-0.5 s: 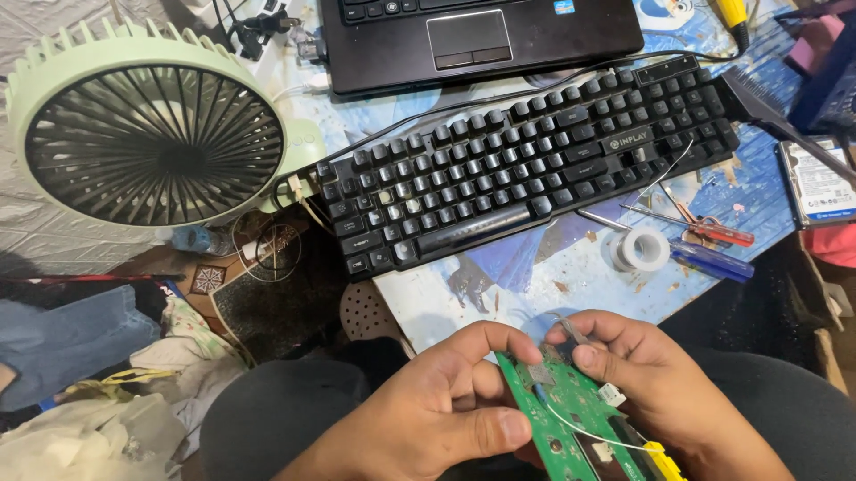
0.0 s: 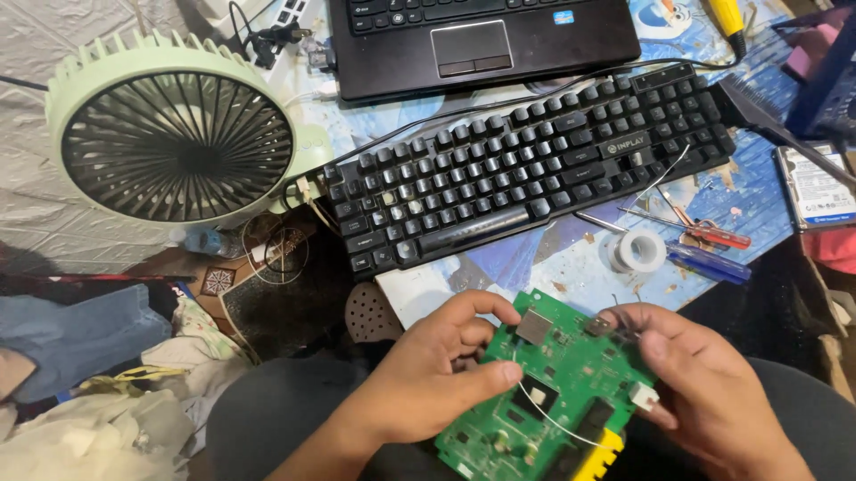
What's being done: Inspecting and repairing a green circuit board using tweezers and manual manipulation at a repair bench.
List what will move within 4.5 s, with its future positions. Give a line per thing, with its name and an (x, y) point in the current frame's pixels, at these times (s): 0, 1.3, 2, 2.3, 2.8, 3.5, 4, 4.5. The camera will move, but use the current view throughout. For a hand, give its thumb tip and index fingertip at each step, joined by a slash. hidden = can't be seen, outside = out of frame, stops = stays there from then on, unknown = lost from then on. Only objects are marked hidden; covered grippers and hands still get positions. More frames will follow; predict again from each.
green circuit board with yellow ports: (543, 398) (499, 367) (518, 378) (524, 377) (521, 375) (530, 375) (532, 373) (533, 361)
left hand: (512, 364)/(519, 328) (510, 331)/(504, 313) (526, 341)/(510, 339) (526, 343)/(513, 340) (521, 344)/(510, 327) (542, 336)/(537, 334) (547, 335)/(540, 328) (567, 344)/(538, 290)
right hand: (642, 334)/(593, 336) (557, 342)/(566, 343) (590, 339)/(591, 330) (594, 339)/(595, 333) (593, 340)/(595, 336) (604, 342)/(608, 337) (607, 339)/(611, 336) (611, 333)/(609, 326)

